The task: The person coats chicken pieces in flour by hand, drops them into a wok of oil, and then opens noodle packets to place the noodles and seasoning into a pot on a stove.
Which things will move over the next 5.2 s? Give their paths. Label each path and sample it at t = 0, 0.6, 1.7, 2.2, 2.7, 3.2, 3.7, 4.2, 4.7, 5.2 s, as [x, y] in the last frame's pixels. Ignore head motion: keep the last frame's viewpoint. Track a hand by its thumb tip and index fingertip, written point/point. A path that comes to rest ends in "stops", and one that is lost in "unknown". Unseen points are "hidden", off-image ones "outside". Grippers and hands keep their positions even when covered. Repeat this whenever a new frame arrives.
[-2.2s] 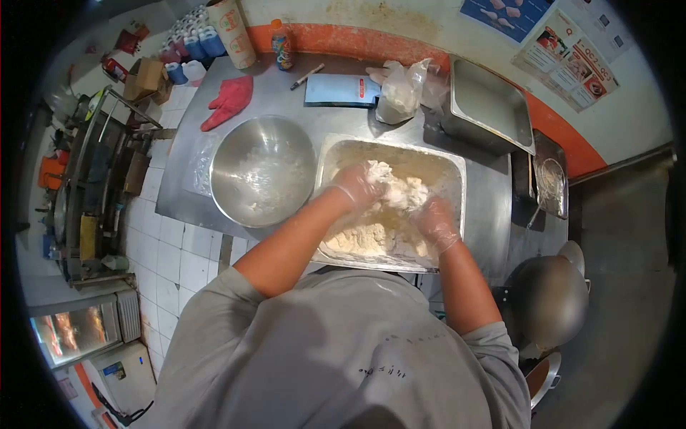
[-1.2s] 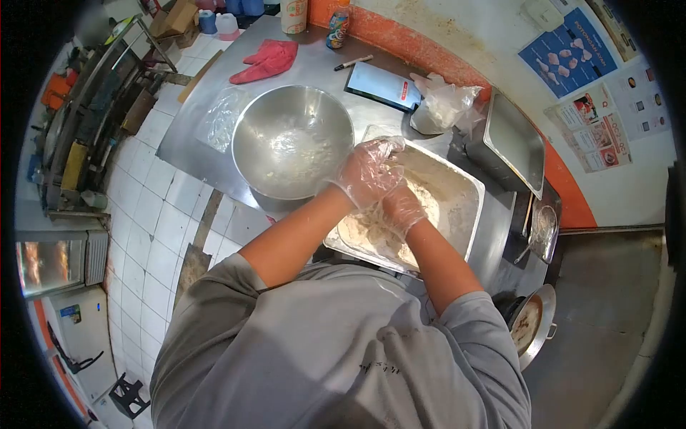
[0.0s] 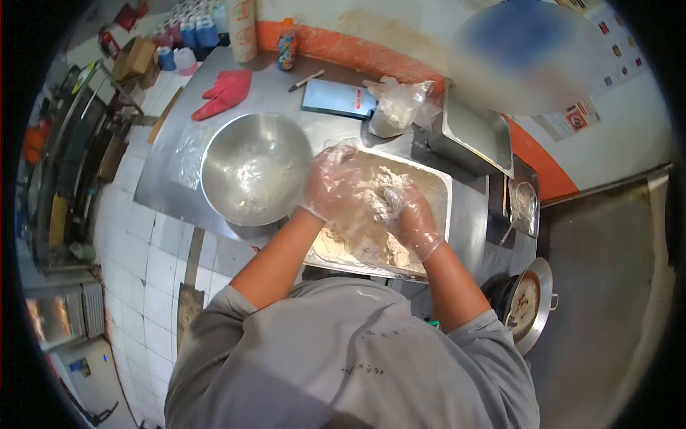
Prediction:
rectangular steel pan of flour: [379, 212] [412, 210] [394, 202] [386, 203] [408, 206] [407, 203] stops
handful of floured chicken pieces: [384, 193] [518, 217] [535, 306] [582, 302] hidden hidden hidden hidden hidden hidden
left hand: [356, 171]/[353, 152] [386, 161]/[384, 149] [360, 174]/[352, 150] [321, 183]/[320, 162] [358, 195]/[349, 171] [360, 197]/[346, 174] [356, 198]/[346, 176] [361, 197]/[349, 174] [361, 195]/[349, 176] [363, 196]/[346, 184]
right hand: [386, 187]/[379, 181] [517, 216]/[514, 208] [543, 307]/[544, 302] [545, 249]/[553, 230] [413, 216]/[409, 190] [396, 238]/[396, 216] [384, 216]/[377, 173] [369, 225]/[359, 194] [357, 224]/[354, 197] [374, 247]/[357, 220]

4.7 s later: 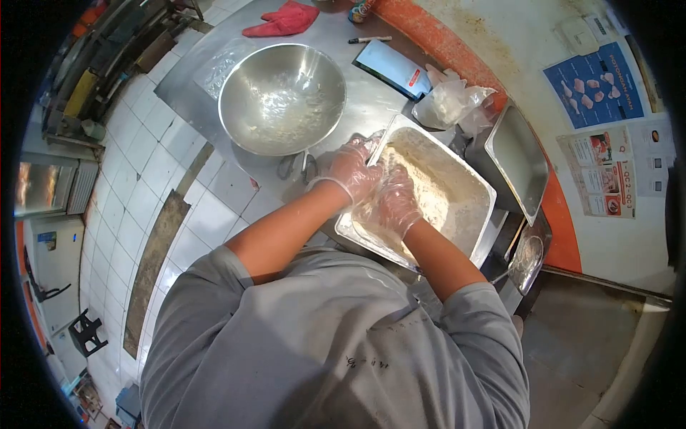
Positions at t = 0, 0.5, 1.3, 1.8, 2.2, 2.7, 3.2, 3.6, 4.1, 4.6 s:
rectangular steel pan of flour: [417, 196] [417, 196] [418, 198] [419, 201] [407, 199] [371, 164] [367, 158] [376, 168] [419, 202] [421, 202]
handful of floured chicken pieces: hidden [378, 205] [407, 187] [453, 188] [561, 288] [519, 362] [492, 356] [520, 371] hidden hidden
left hand: [375, 168]/[372, 143] [378, 170]/[365, 151] [379, 169]/[370, 147] [377, 167]/[370, 152] [361, 155]/[358, 154] [320, 121]/[321, 112] [321, 119]/[320, 116] [322, 128]/[322, 120] [373, 168]/[370, 144] [398, 188]/[408, 168]
right hand: [358, 196]/[368, 168] [366, 227]/[361, 192] [396, 193]/[393, 187] [444, 195]/[449, 185] [574, 287]/[576, 277] [523, 360]/[527, 359] [499, 354]/[501, 353] [554, 366]/[561, 361] [432, 215]/[433, 202] [393, 216]/[398, 210]

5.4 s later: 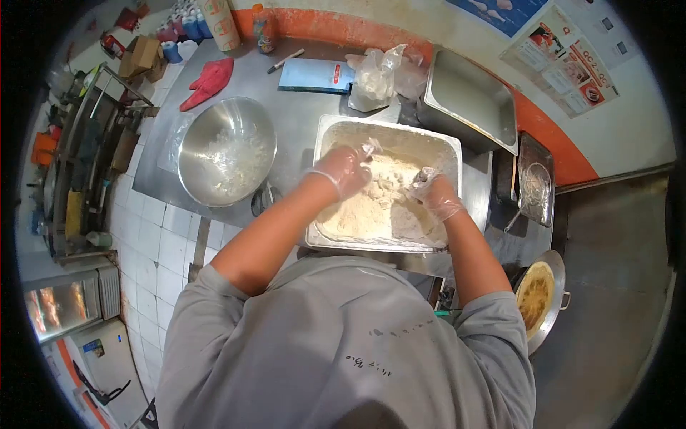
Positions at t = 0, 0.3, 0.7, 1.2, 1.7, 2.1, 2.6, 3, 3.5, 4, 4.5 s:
handful of floured chicken pieces: [422, 182] [401, 176] [390, 182] [372, 177] [376, 174] [407, 191] [558, 266] [531, 319] hidden hidden hidden
left hand: [373, 178]/[375, 164] [349, 166]/[355, 147] [352, 166]/[355, 150] [354, 168]/[355, 150] [350, 167]/[355, 151] [349, 168]/[356, 150] [342, 162]/[352, 152] [348, 165]/[357, 157] [338, 165]/[345, 152] [341, 157]/[351, 142] [342, 157]/[348, 143]
right hand: [411, 190]/[417, 186] [399, 191]/[389, 168] [387, 189]/[382, 183] [362, 188]/[360, 177] [376, 180]/[375, 174] [403, 199]/[400, 191] [555, 265]/[554, 261] [535, 317]/[537, 315] [579, 253]/[587, 237] [398, 190]/[398, 177] [390, 174]/[386, 161]

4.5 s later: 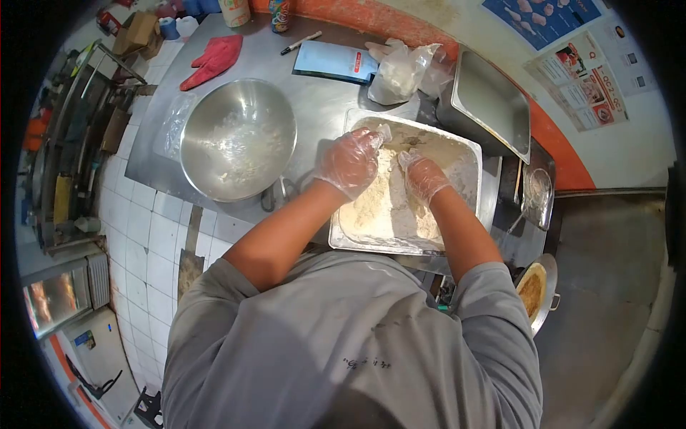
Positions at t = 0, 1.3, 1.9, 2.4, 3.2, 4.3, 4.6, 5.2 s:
small floured chicken bits: hidden hidden hidden hidden [413, 187] [410, 204] [415, 203] [459, 216]
right hand: [406, 171]/[404, 158] [370, 172]/[373, 167] [358, 171]/[357, 170] [375, 177]/[375, 172] [411, 201]/[411, 192] [409, 207]/[414, 204] [416, 211]/[421, 210] [455, 233]/[454, 223]

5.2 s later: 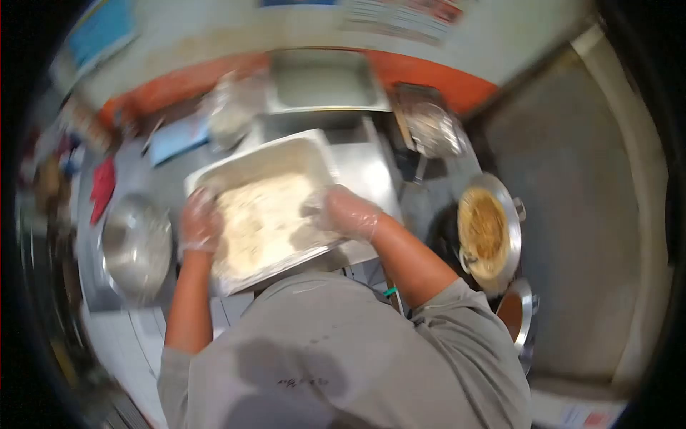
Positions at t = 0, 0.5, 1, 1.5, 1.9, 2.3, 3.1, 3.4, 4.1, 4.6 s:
small floured chicken bits: [316, 206] [500, 236] hidden hidden hidden hidden hidden hidden hidden hidden
small floured chicken bits: hidden hidden hidden hidden hidden hidden [266, 194] [270, 183] [301, 184] [492, 223]
right hand: [319, 223]/[317, 214] [498, 232]/[498, 233] [531, 210]/[532, 201] [277, 201]/[266, 177] [252, 254]/[246, 241] [245, 238]/[233, 221] [265, 205]/[262, 198] [261, 192]/[265, 186] [302, 189]/[298, 183] [485, 218]/[486, 218]

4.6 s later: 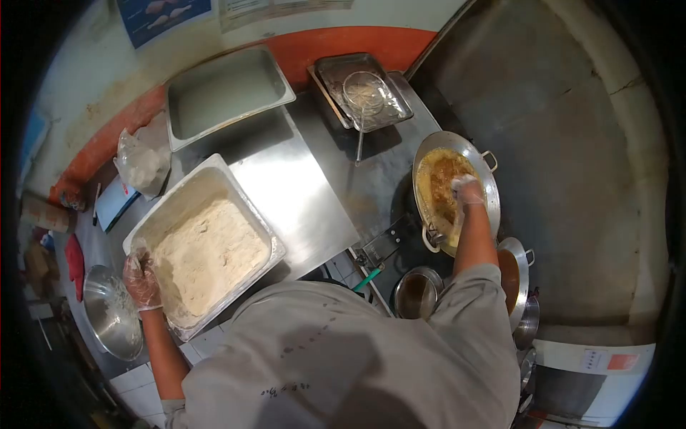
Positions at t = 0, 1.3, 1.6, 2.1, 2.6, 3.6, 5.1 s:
small floured chicken bits: hidden hidden hidden hidden [204, 246] [202, 221] hidden
right hand: [450, 183]/[451, 183] [179, 273]/[175, 265] [202, 302]/[199, 288] [254, 234]/[254, 227] [210, 256]/[206, 251] [202, 229]/[202, 222] [197, 298]/[194, 288]

